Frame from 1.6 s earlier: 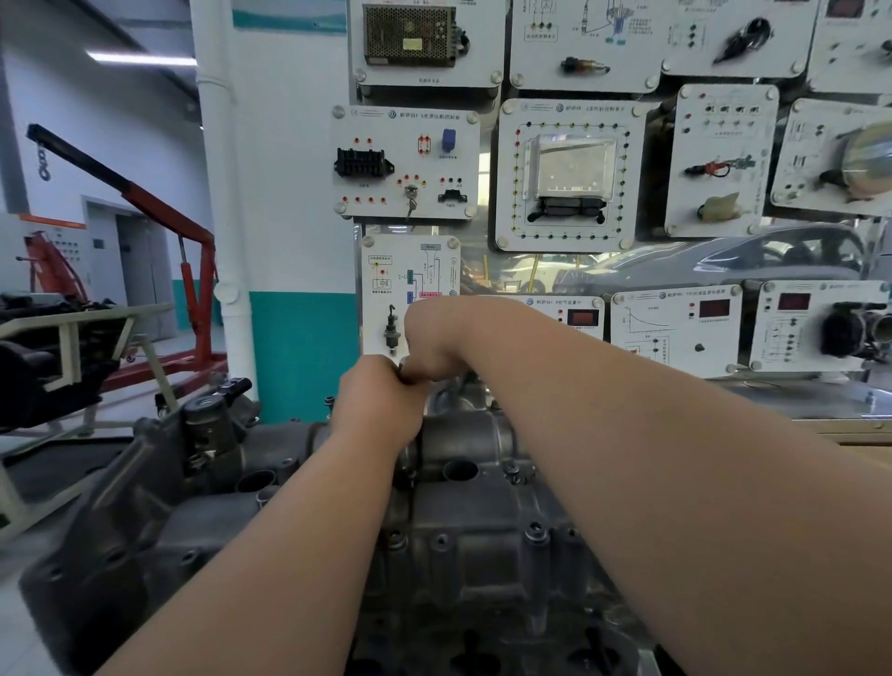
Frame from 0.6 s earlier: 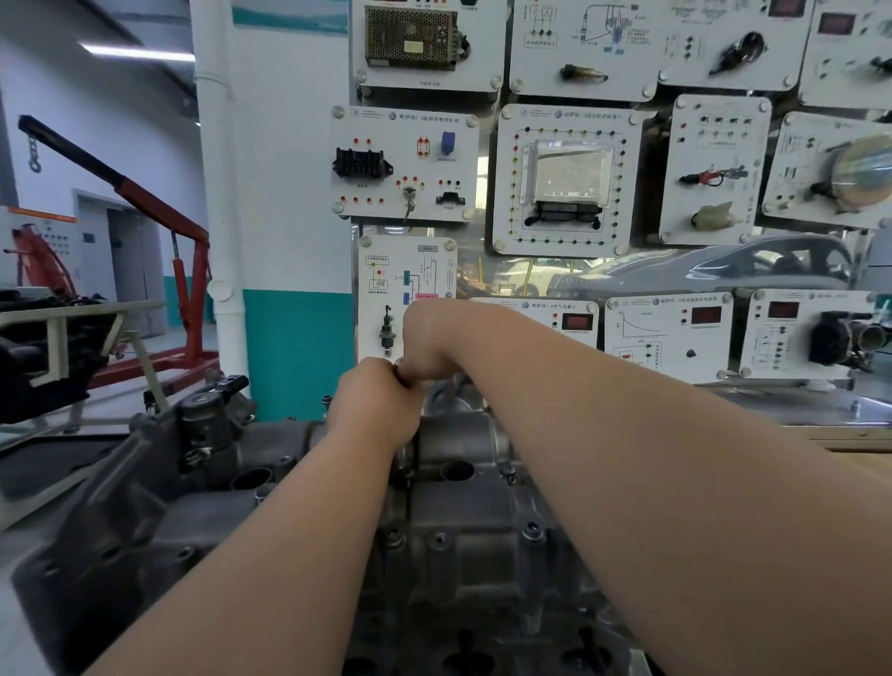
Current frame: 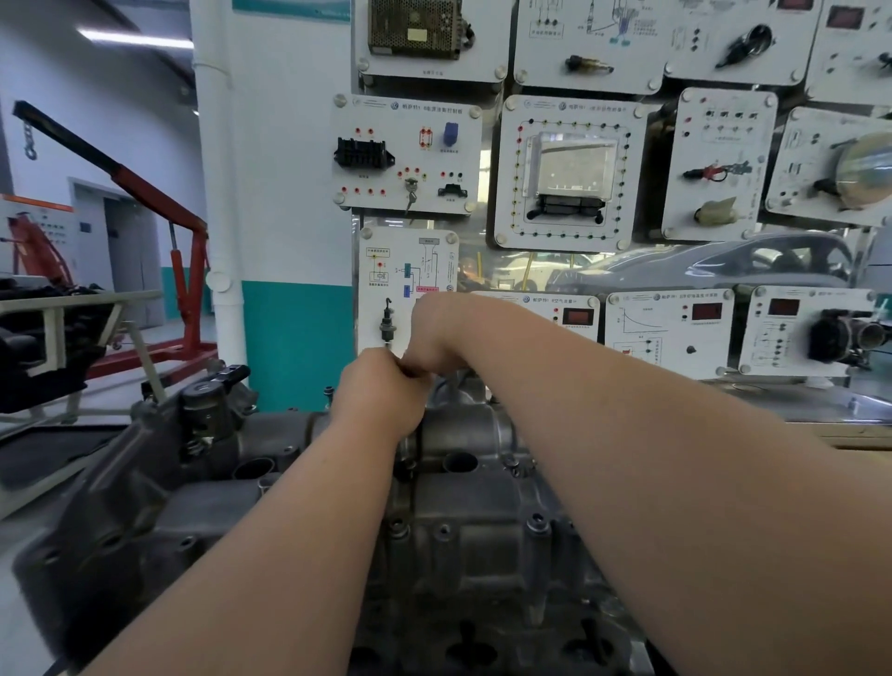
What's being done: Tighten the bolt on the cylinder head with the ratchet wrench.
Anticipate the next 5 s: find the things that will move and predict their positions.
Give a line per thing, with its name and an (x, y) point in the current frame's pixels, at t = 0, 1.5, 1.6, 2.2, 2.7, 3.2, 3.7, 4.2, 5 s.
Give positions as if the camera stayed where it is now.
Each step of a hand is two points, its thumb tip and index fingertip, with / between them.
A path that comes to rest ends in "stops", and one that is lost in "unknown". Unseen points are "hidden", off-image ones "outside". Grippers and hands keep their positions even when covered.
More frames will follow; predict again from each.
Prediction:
ratchet wrench with green handle: hidden (416, 419) (436, 423) (392, 419) (397, 416) (422, 406) (404, 369) (402, 370) (550, 375)
left hand: (420, 368)/(410, 385) (397, 372)/(399, 375) (408, 382)/(406, 386) (396, 380)/(402, 388) (403, 380)/(406, 385) (402, 383)/(405, 390) (423, 382)/(417, 392) (418, 383)/(413, 396) (546, 396)/(528, 414)
right hand: (411, 352)/(432, 355) (409, 348)/(427, 353) (397, 354)/(429, 358) (392, 353)/(423, 351) (392, 357)/(424, 361) (398, 355)/(428, 358) (409, 357)/(436, 354) (413, 348)/(428, 341) (537, 359)/(596, 371)

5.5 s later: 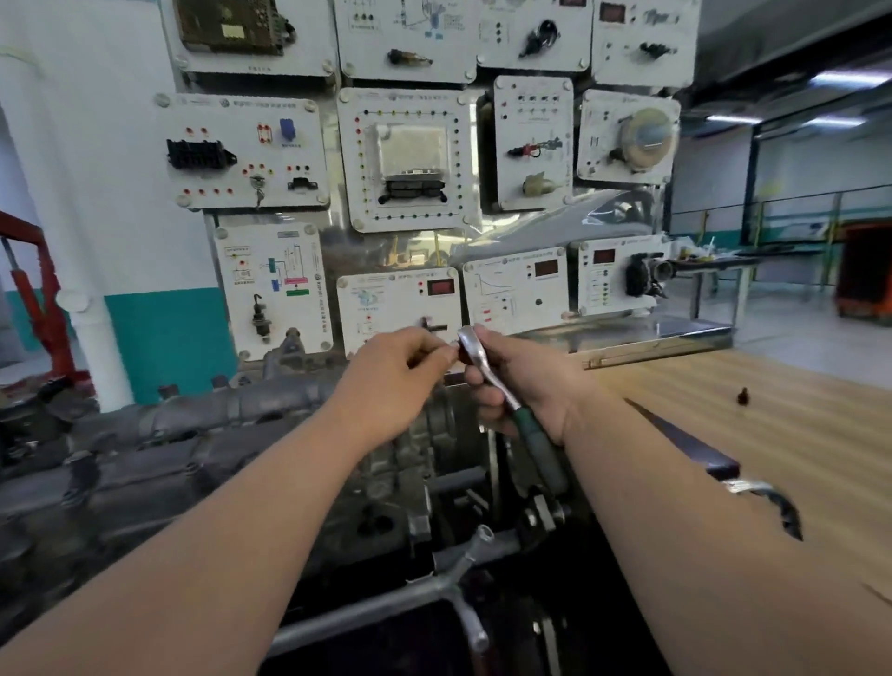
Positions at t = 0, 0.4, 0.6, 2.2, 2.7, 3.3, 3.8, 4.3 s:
ratchet wrench with green handle: (516, 408) (769, 536) (887, 532) outside outside outside (811, 514) (452, 356)
small bit socket: (454, 347) (615, 436) (855, 537) outside outside outside outside hidden
small bit socket: hidden hidden hidden hidden outside outside (628, 414) (369, 305)
left hand: (454, 344)/(455, 362) (614, 433)/(605, 446) (856, 535)/(851, 542) outside unknown
right hand: (465, 326)/(456, 353) (729, 442)/(732, 467) (846, 450)/(857, 469) outside unknown

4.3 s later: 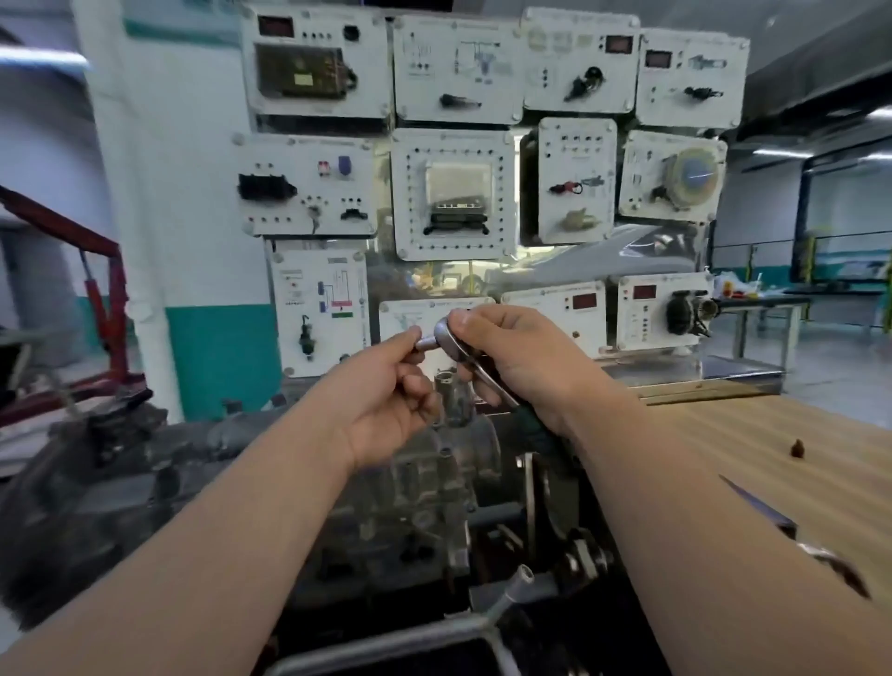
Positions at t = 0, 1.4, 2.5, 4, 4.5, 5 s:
ratchet wrench with green handle: (509, 399) (466, 411) (441, 427) (452, 395) (442, 389) (437, 386)
left hand: (423, 326)/(429, 345) (443, 403)/(434, 413) (424, 397)/(420, 408) (440, 403)/(423, 411) stops
right hand: (444, 305)/(437, 345) (443, 385)/(446, 399) (426, 383)/(447, 397) (418, 391)/(442, 396) (429, 396)/(438, 379) (434, 397)/(447, 387)

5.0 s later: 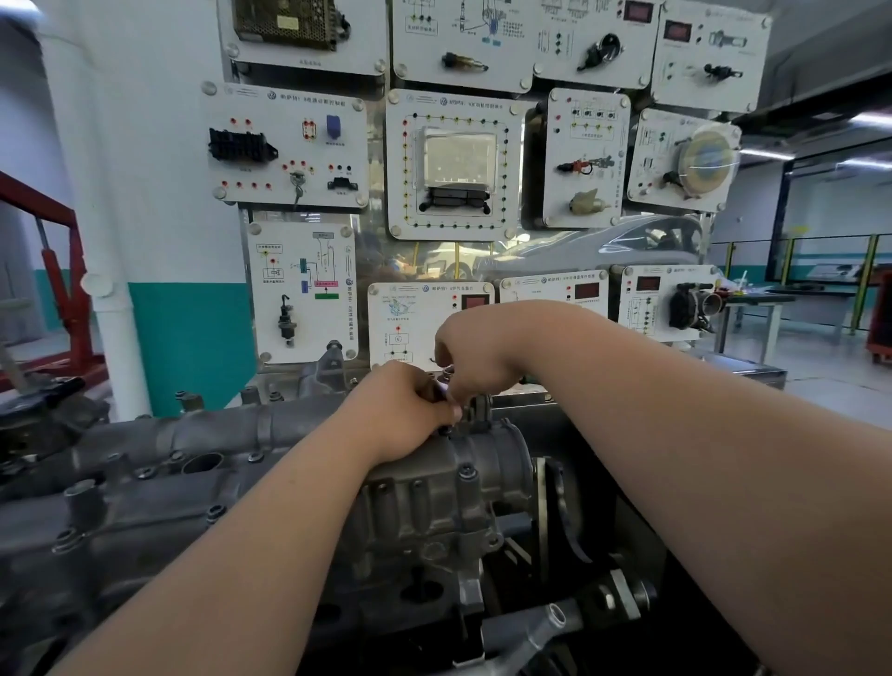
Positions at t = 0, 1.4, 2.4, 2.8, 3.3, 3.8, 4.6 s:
ratchet wrench with green handle: (449, 383) (470, 386) (459, 391) (870, 566) outside outside outside
small bit socket: hidden hidden hidden hidden outside outside (664, 465)
left hand: (454, 406)/(431, 421) (457, 399)/(452, 393) (440, 391)/(444, 381) (772, 441)/(783, 449) outside outside (774, 564)/(743, 501)
right hand: (445, 397)/(460, 384) (494, 385)/(498, 388) (481, 394)/(478, 374) (792, 412)/(810, 477) outside outside (811, 432)/outside

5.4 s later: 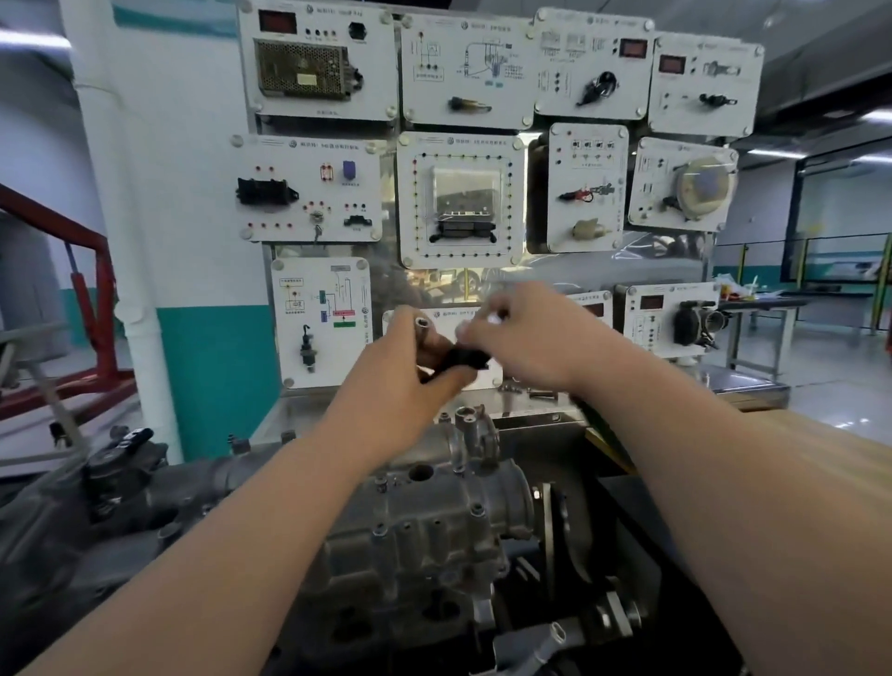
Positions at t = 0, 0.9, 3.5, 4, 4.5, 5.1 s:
ratchet wrench with green handle: (574, 397) (612, 393) (534, 293) (390, 290) (479, 314) (532, 295)
small bit socket: (422, 326) (409, 426) (462, 454) hidden hidden (459, 454)
black-handled socket driver: (463, 358) (487, 373) (485, 343) hidden hidden (460, 342)
left hand: (474, 369)/(438, 349) (425, 425)/(409, 433) (514, 364)/(502, 382) (473, 339)/(482, 333) (485, 376)/(485, 356) (473, 364)/(480, 363)
right hand: (452, 317)/(471, 344) (512, 327)/(516, 347) (502, 267)/(462, 292) (401, 316)/(433, 289) (444, 267)/(455, 302) (477, 259)/(446, 289)

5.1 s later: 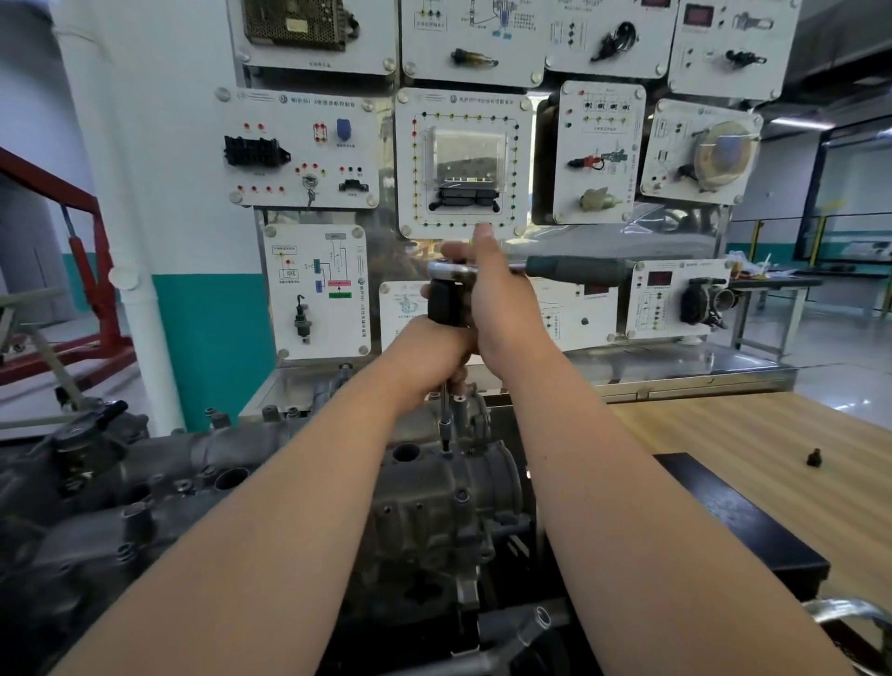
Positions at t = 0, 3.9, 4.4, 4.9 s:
ratchet wrench with green handle: (530, 268) (439, 287) (506, 281) (537, 234)
small bit socket: (446, 435) hidden hidden (407, 410)
black-handled socket driver: (445, 318) hidden (437, 324) (434, 293)
right hand: (470, 227)/(437, 259) (438, 259)/(429, 260) (437, 249)/(414, 264) (455, 190)/(417, 206)

